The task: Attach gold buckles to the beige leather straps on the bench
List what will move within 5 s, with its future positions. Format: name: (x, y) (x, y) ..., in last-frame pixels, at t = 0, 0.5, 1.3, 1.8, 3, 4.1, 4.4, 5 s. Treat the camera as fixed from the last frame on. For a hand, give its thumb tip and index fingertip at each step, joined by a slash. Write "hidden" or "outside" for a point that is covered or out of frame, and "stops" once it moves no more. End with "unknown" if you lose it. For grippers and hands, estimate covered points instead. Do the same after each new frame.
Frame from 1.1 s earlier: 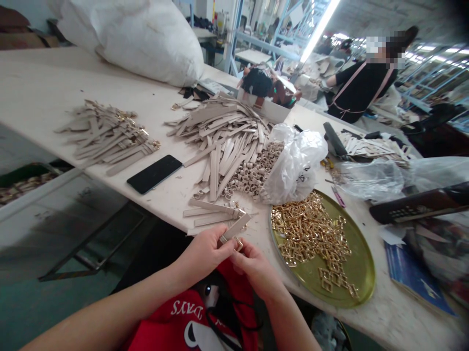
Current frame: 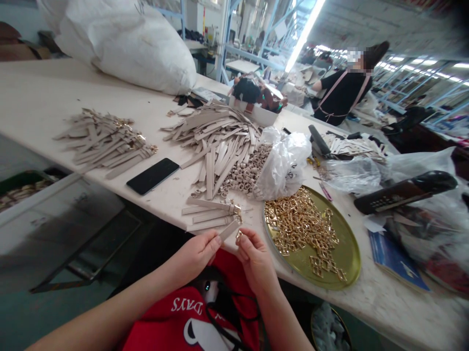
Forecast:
beige leather strap: (226, 233) (227, 244) (229, 243) (227, 258) (225, 236) (224, 247) (223, 247) (214, 232)
gold buckle: (239, 236) (240, 236) (224, 244) (217, 255) (215, 239) hidden hidden (222, 233)
small beige keeper loop: hidden hidden hidden hidden (241, 234) (233, 241) (232, 244) (227, 237)
left hand: (223, 241)/(223, 253) (223, 247)/(219, 260) (228, 245)/(222, 254) (226, 257)/(214, 266) (228, 237)/(220, 249) (226, 250)/(217, 264) (225, 252)/(221, 262) (221, 238)/(224, 231)
right hand: (240, 237)/(240, 233) (242, 233)/(237, 229) (230, 247)/(228, 251) (223, 262)/(224, 263) (243, 230)/(242, 219) (234, 242)/(230, 232) (229, 248)/(226, 239) (234, 230)/(233, 239)

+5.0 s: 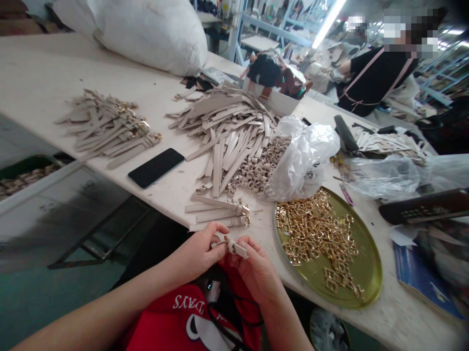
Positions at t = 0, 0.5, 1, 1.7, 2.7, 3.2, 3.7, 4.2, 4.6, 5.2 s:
beige leather strap: (219, 240) (220, 242) (227, 265) (225, 273) hidden hidden hidden hidden hidden hidden
gold buckle: (228, 241) (230, 247) (248, 259) (245, 271) hidden hidden hidden hidden hidden hidden
small beige keeper loop: (233, 248) (228, 255) (239, 260) hidden hidden hidden hidden hidden hidden hidden
bunch of buckled beige straps: (217, 212) (217, 212) (217, 212) (217, 212) (223, 210) (201, 186) hidden hidden hidden hidden
beige leather strap: hidden hidden hidden hidden hidden hidden hidden hidden (222, 166) (201, 223)
left hand: (226, 247)/(229, 237) (229, 250)/(226, 240) (228, 279)/(234, 274) (230, 284)/(239, 266) (220, 215)/(226, 205) (178, 178)/(186, 174) unknown
right hand: (242, 241)/(241, 251) (229, 257)/(229, 252) (236, 262)/(239, 255) (232, 269)/(231, 269) (235, 215)/(237, 201) unknown

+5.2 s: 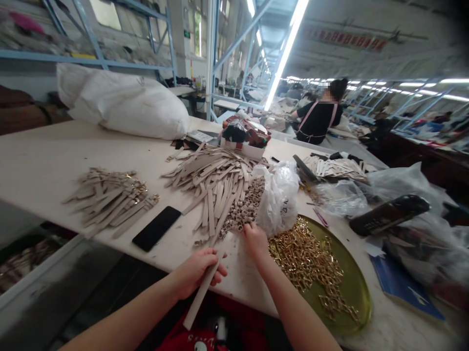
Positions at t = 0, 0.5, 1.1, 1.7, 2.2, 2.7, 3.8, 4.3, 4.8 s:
beige leather strap: (207, 280) (223, 258) (226, 258) (223, 265) (219, 286) (229, 282) (238, 262) (238, 266) (226, 261)
small beige keeper loop: hidden (247, 234) (245, 244) (245, 255) (237, 265) (232, 281) hidden hidden hidden
gold buckle: hidden hidden hidden hidden hidden hidden hidden (249, 269) (237, 269)
left hand: (220, 260)/(225, 258) (229, 256)/(233, 256) (227, 257)/(227, 266) (227, 264)/(227, 273) (233, 270)/(233, 283) (231, 282)/(227, 296) (238, 263)/(237, 273) (246, 273)/(241, 275) (233, 270)/(232, 272)
right hand: (246, 232)/(244, 233) (249, 235)/(247, 228) (249, 243)/(249, 241) (246, 255)/(243, 247) (240, 264)/(236, 251) (235, 282)/(233, 274) (276, 252)/(274, 253) (252, 272)/(247, 271) (233, 281)/(233, 260)

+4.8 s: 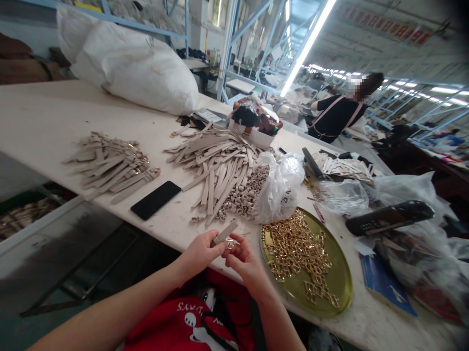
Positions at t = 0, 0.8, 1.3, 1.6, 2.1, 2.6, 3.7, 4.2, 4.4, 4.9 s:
beige leather strap: (221, 236) (232, 245) (229, 256) (232, 255) (224, 229) (226, 240) (221, 248) (225, 251) (223, 255) (218, 274)
gold buckle: (231, 245) (225, 247) (223, 253) (223, 256) hidden hidden (228, 249) (241, 251) (239, 257) (234, 275)
small beige keeper loop: hidden hidden hidden hidden (234, 220) (233, 238) (227, 256) (231, 252) hidden hidden
left hand: (227, 245)/(226, 247) (226, 253)/(226, 257) (227, 258)/(221, 263) (230, 260)/(219, 264) (223, 234)/(219, 240) (226, 242)/(221, 251) (227, 249)/(221, 251) (229, 257)/(228, 256) (228, 258)/(227, 262) (224, 275)/(223, 275)
right hand: (226, 255)/(228, 237) (230, 248)/(229, 247) (231, 258)/(229, 260) (226, 259)/(230, 261) (234, 220)/(236, 220) (234, 236)/(234, 240) (231, 248)/(232, 254) (233, 248)/(235, 249) (230, 254)/(232, 254) (226, 273)/(226, 274)

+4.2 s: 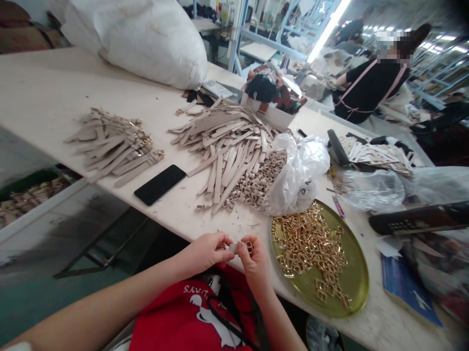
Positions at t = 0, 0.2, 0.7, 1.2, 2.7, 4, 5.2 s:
beige leather strap: (230, 249) (228, 252) (222, 270) (225, 273) (229, 245) (215, 234) (215, 234)
gold buckle: (248, 247) (245, 252) (239, 268) (238, 271) hidden hidden hidden
beige leather strap: hidden hidden hidden hidden hidden (233, 216) (209, 203)
left hand: (234, 254)/(234, 251) (234, 255)/(232, 257) (228, 273)/(227, 270) (231, 277)/(228, 276) (234, 248)/(226, 257) (229, 208)/(228, 209) (215, 205)/(212, 206)
right hand: (239, 243)/(241, 244) (236, 248)/(238, 248) (231, 269)/(231, 270) (232, 274)/(229, 275) (237, 247)/(235, 248) (253, 212)/(250, 205) (242, 227)/(240, 219)

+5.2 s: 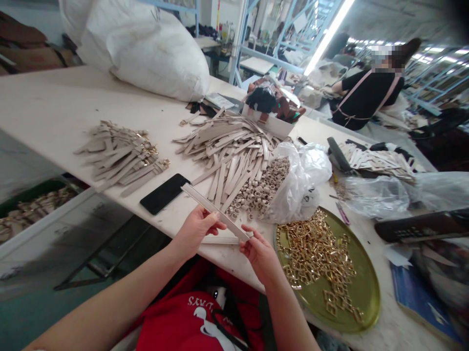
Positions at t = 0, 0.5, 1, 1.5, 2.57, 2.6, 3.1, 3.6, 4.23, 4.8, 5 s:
beige leather strap: (215, 212) (208, 247) (206, 286) (232, 256) (234, 275) (234, 274) (241, 258) (242, 244) (238, 257) (230, 254) (222, 264)
small beige keeper loop: hidden hidden (252, 253) (249, 247) (241, 274) (239, 272) (236, 264) hidden hidden hidden hidden
gold buckle: hidden hidden hidden hidden hidden hidden hidden hidden (255, 256) (242, 259) (241, 261)
left hand: (222, 214)/(219, 215) (225, 244)/(230, 248) (234, 260)/(233, 265) (234, 258)/(233, 267) (232, 272)/(225, 285) (233, 273)/(227, 286) (242, 263)/(243, 255) (241, 248)/(237, 255) (251, 259)/(245, 266) (245, 258)/(239, 257) (243, 253)/(238, 257)
right hand: (248, 236)/(245, 227) (252, 251)/(251, 251) (256, 250)/(251, 247) (253, 247)/(250, 242) (244, 275)/(242, 263) (244, 276)/(243, 262) (245, 264)/(250, 247) (294, 228)/(290, 229) (260, 258)/(256, 259) (244, 268)/(240, 264) (246, 264)/(241, 264)

